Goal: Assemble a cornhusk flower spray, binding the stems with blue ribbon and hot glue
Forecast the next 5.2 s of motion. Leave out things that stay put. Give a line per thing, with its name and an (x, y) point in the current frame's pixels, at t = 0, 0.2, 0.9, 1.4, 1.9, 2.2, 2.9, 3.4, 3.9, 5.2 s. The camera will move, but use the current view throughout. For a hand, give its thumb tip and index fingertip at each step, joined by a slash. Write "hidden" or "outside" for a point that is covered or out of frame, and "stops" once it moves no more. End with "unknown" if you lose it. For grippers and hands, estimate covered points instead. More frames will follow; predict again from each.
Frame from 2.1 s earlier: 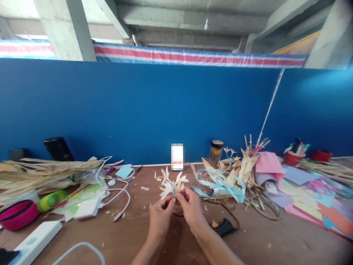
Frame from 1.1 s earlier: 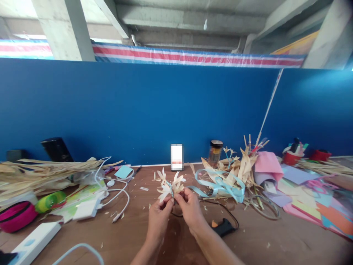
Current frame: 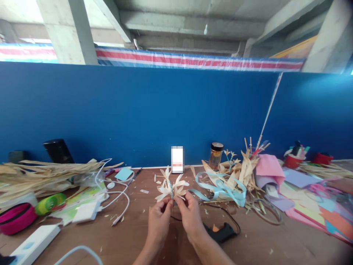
light blue ribbon strip: (197, 194) (197, 193) (200, 195) (205, 198) (185, 208) (185, 208) (200, 195) (199, 195) (184, 216) (182, 221)
left hand: (174, 200)/(175, 195) (173, 200)/(174, 195) (175, 200)/(177, 197) (178, 203)/(179, 209) (178, 203)/(180, 206) (175, 201)/(177, 201) (175, 201)/(175, 199) (174, 200)/(175, 201) stops
right hand: (177, 196)/(175, 197) (177, 196)/(174, 196) (175, 199)/(174, 198) (177, 203)/(178, 202) (177, 199)/(176, 202) (179, 197)/(176, 195) (176, 204)/(175, 202) (174, 204)/(174, 205) (177, 205)/(174, 202) (178, 201)/(175, 204)

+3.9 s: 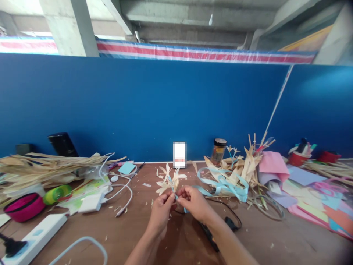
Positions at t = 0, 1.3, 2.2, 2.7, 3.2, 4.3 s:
light blue ribbon strip: (186, 209) (183, 214) (203, 192) (204, 192) (185, 215) (190, 214)
right hand: (179, 199)/(176, 196) (180, 195)/(176, 197) (181, 194)/(178, 196) stops

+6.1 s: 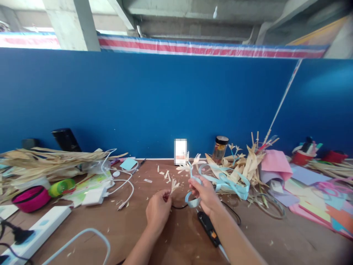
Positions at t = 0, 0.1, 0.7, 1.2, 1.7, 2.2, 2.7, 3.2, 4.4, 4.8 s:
cornhusk flower spray: (190, 166) (190, 166) (184, 171) (173, 179) (172, 178) (173, 179) (157, 175) (138, 177) (164, 174) (159, 174)
light blue ribbon strip: (190, 199) (190, 199) (190, 202) (185, 205) (184, 206) (189, 212) (173, 190) (169, 195) hidden (180, 195)
left hand: (170, 197)/(172, 191) (170, 197)/(172, 193) (173, 188)/(174, 185) (175, 188)/(178, 188) (174, 188)/(177, 189) (175, 190)/(175, 189) (162, 182)/(162, 180) (148, 178)/(148, 177) (168, 183)/(168, 182) (163, 183)/(163, 181)
right hand: (190, 178)/(191, 178) (190, 178)/(191, 179) (185, 183)/(186, 182) (177, 191)/(176, 192) (177, 191)/(175, 194) (176, 194)/(177, 195) (181, 192)/(179, 192) (177, 206)/(179, 198) unknown

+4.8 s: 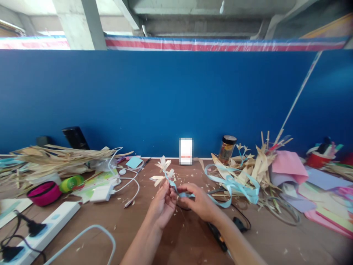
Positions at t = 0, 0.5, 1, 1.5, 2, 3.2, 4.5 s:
cornhusk flower spray: (164, 173) (162, 172) (163, 173) (162, 173) (171, 177) (160, 175) (172, 179)
light blue ribbon strip: (186, 195) (195, 196) (197, 198) (197, 198) (201, 198) (178, 207) (202, 199)
black hot glue gun: (220, 236) (220, 236) (223, 231) (287, 205) (288, 215) stops
left hand: (169, 183)/(169, 181) (167, 182)/(167, 180) (166, 182)/(166, 180) (165, 181)/(165, 180) (176, 186)/(176, 184) (168, 181)/(168, 180) (176, 188)/(178, 187)
right hand: (182, 199)/(176, 190) (204, 181)/(195, 174) (243, 236)/(227, 225) (296, 221)/(294, 214) (224, 201)/(218, 193) (183, 216)/(179, 214) (214, 198)/(217, 195)

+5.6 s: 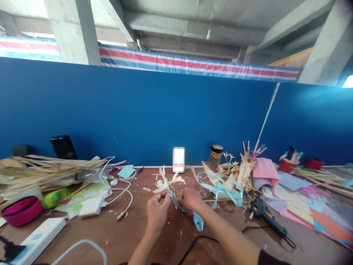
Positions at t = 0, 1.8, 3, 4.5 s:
cornhusk flower spray: (167, 183) (174, 188) (177, 187) (177, 187)
light blue ribbon strip: (190, 213) (206, 215) stops
right hand: (177, 200)/(181, 205) (179, 197)/(178, 198) (182, 195)/(181, 196) (180, 196)/(178, 197)

